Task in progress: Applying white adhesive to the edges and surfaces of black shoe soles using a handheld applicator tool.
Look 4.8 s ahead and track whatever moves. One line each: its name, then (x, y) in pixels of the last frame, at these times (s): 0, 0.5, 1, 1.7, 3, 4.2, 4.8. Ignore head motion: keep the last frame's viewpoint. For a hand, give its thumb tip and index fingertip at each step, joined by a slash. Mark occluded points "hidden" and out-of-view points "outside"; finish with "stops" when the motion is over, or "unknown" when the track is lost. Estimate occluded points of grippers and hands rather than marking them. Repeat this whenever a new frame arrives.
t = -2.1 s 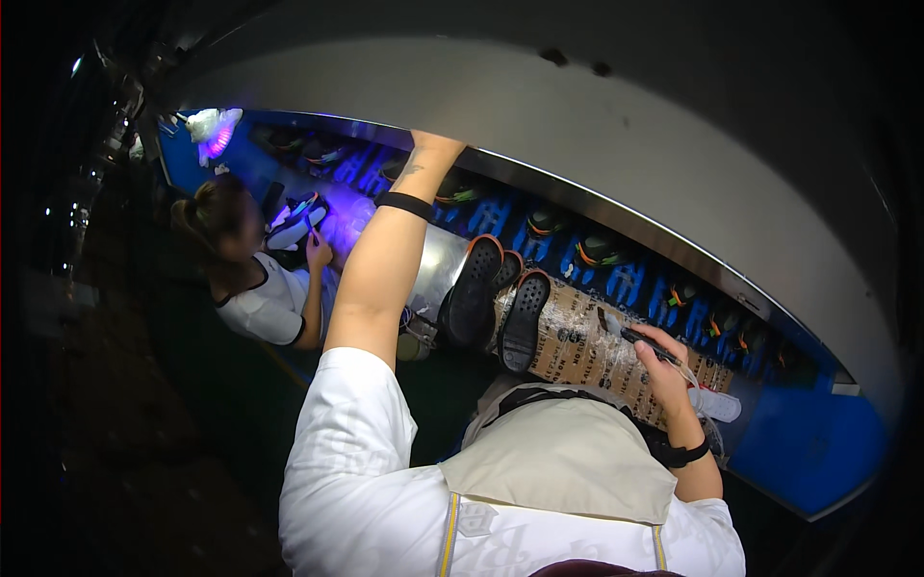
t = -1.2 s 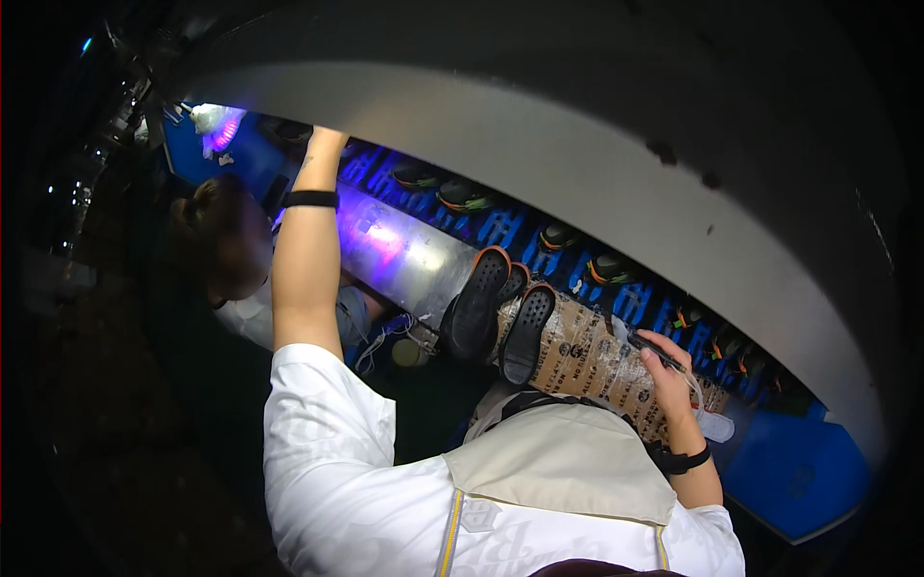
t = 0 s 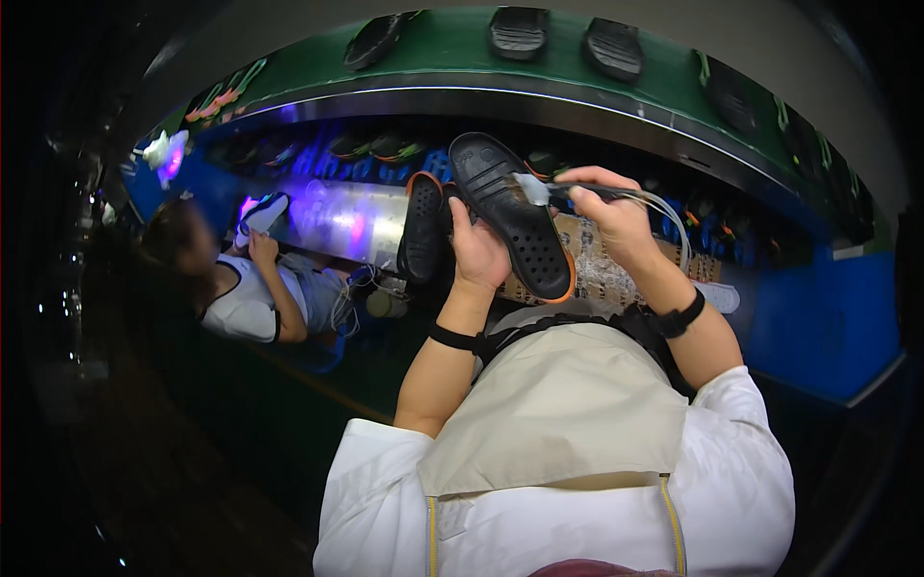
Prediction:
glue applicator brush with tube: (577, 190) (563, 208) (565, 175) (558, 221) (570, 231) (634, 191) (542, 280)
black shoe sole with orange heel: (511, 216) (531, 215) (538, 225) (521, 221) (461, 140) (513, 213) (446, 179)
left hand: (446, 194)/(515, 174) (472, 188)/(519, 166) (475, 199)/(524, 173) (461, 188)/(516, 169) (372, 118)/(501, 99) (456, 176)/(517, 169) (372, 185)/(472, 143)
right hand: (572, 194)/(558, 182) (554, 216)/(544, 200) (554, 187)/(543, 163) (551, 236)/(534, 210) (559, 268)/(540, 244) (624, 204)/(621, 175) (528, 297)/(518, 268)

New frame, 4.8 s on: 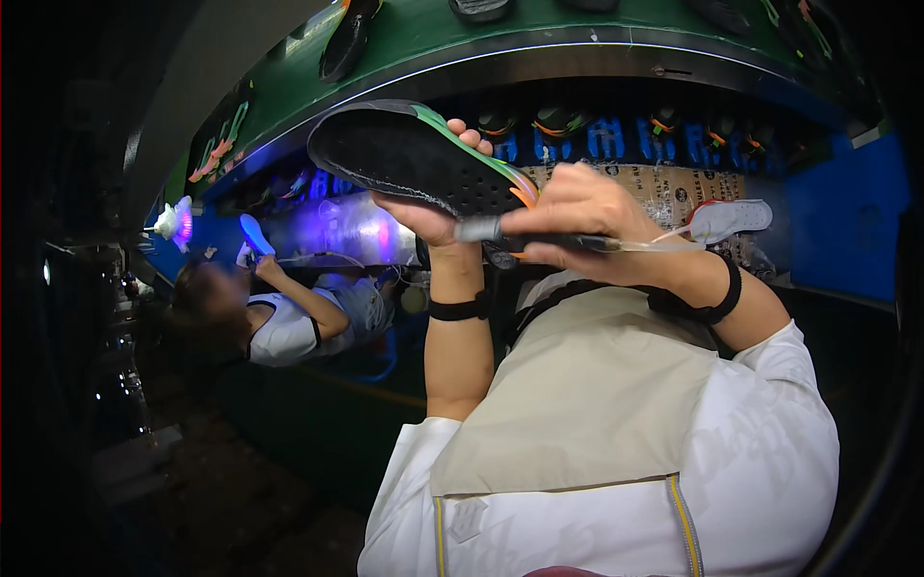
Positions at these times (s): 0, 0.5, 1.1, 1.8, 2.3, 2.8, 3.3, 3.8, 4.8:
glue applicator brush with tube: (541, 235) (561, 213) (567, 201) (628, 173) (572, 124) (564, 181) (528, 117) (523, 207) (543, 212)
black shoe sole with orange heel: (422, 162) (475, 131) (533, 121) (553, 235) (554, 191) (516, 165) (503, 173) (482, 161) (420, 124)
left hand: (354, 189)/(435, 118) (380, 109)/(465, 74) (493, 69)/(538, 94) (526, 231)/(557, 227) (521, 200)/(564, 182) (484, 180)/(520, 151) (466, 184)/(500, 147) (453, 184)/(496, 147) (372, 159)/(467, 112)
right hand: (532, 258)/(510, 229) (554, 238)/(523, 217) (562, 224)/(533, 205) (614, 177)/(608, 173) (551, 131)/(550, 125) (551, 194)/(542, 178) (507, 141)/(497, 121) (513, 211)/(495, 199) (548, 235)/(522, 220)

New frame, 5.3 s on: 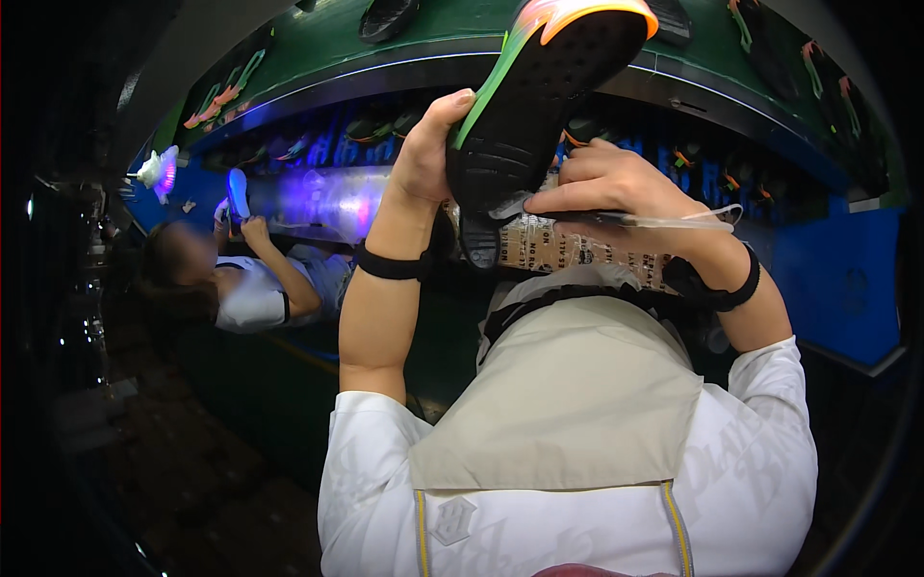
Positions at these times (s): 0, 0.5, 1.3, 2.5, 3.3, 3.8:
glue applicator brush with tube: (570, 215) (564, 207) (616, 156) (628, 174) (622, 161) (643, 188)
black shoe sole with orange heel: (537, 101) (542, 118) (370, 68) hidden hidden hidden
left hand: (462, 90)/(530, 98) (480, 94)/(515, 104) (312, 104)/(377, 67) (261, 86)/(252, 86) (318, 46)/(316, 38) (278, 80)/(282, 86)
right hand: (569, 250)/(536, 228) (560, 238)/(533, 216) (607, 161)/(599, 143) (621, 177)/(622, 165) (616, 167)/(614, 155) (639, 193)/(637, 179)

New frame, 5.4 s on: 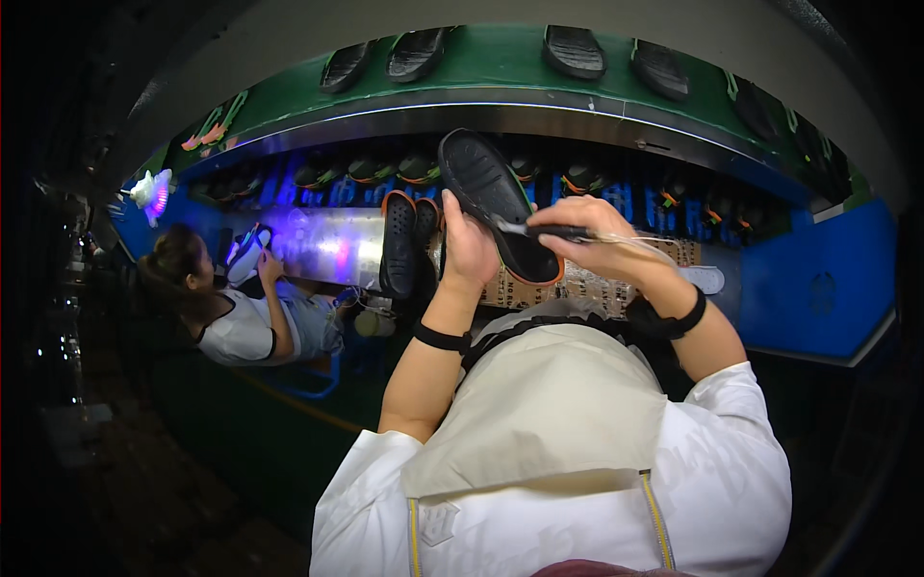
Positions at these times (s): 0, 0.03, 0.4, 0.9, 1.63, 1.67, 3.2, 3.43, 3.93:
glue applicator brush with tube: (552, 231) (560, 238) (526, 187) (529, 195) (523, 279) (525, 262) (596, 222) (578, 230) (548, 174)
black shoe sole with orange heel: (500, 206) (498, 206) (521, 227) (491, 224) (401, 193) (398, 191) (482, 258) (509, 273) (521, 230)
left hand: (446, 188)/(499, 171) (443, 186)/(499, 171) (455, 203)/(506, 179) (430, 206)/(486, 182) (337, 193)/(421, 150) (334, 192)/(421, 147) (440, 251)/(490, 265) (477, 268)/(515, 273) (486, 235)/(535, 230)
right hand: (549, 242)/(535, 223) (557, 252)/(541, 233) (516, 201)/(502, 177) (523, 214)/(506, 191) (517, 297)/(495, 284) (516, 283)/(496, 267) (586, 225)/(577, 217) (568, 236)/(561, 230) (533, 174)/(530, 167)

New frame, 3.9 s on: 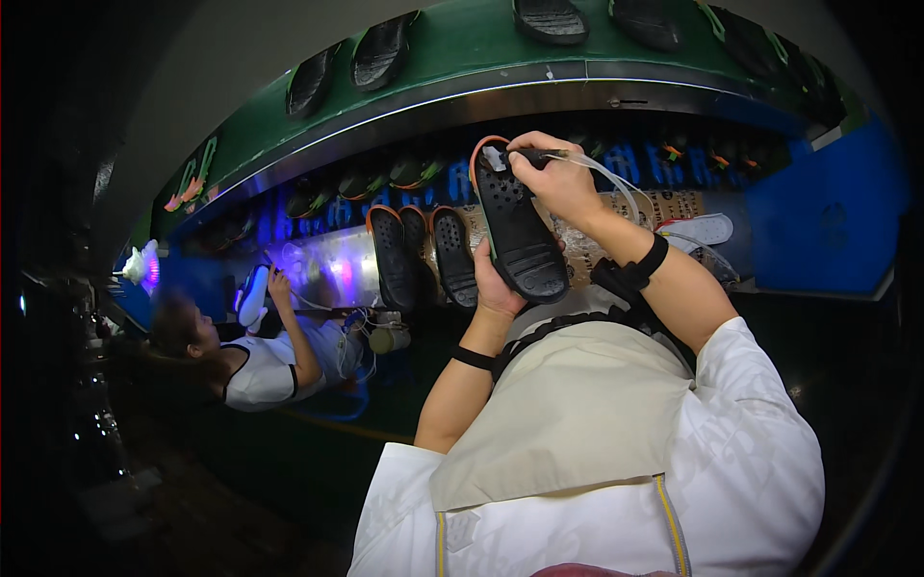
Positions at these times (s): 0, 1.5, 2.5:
glue applicator brush with tube: (531, 156) (478, 203) (516, 287)
black shoe sole with orange heel: (517, 219) (451, 204) (374, 181)
left hand: (482, 232)/(533, 216) (421, 225)/(463, 185) (336, 214)/(430, 165)
right hand: (515, 159)/(511, 152) (470, 221)/(448, 201) (517, 308)/(491, 301)

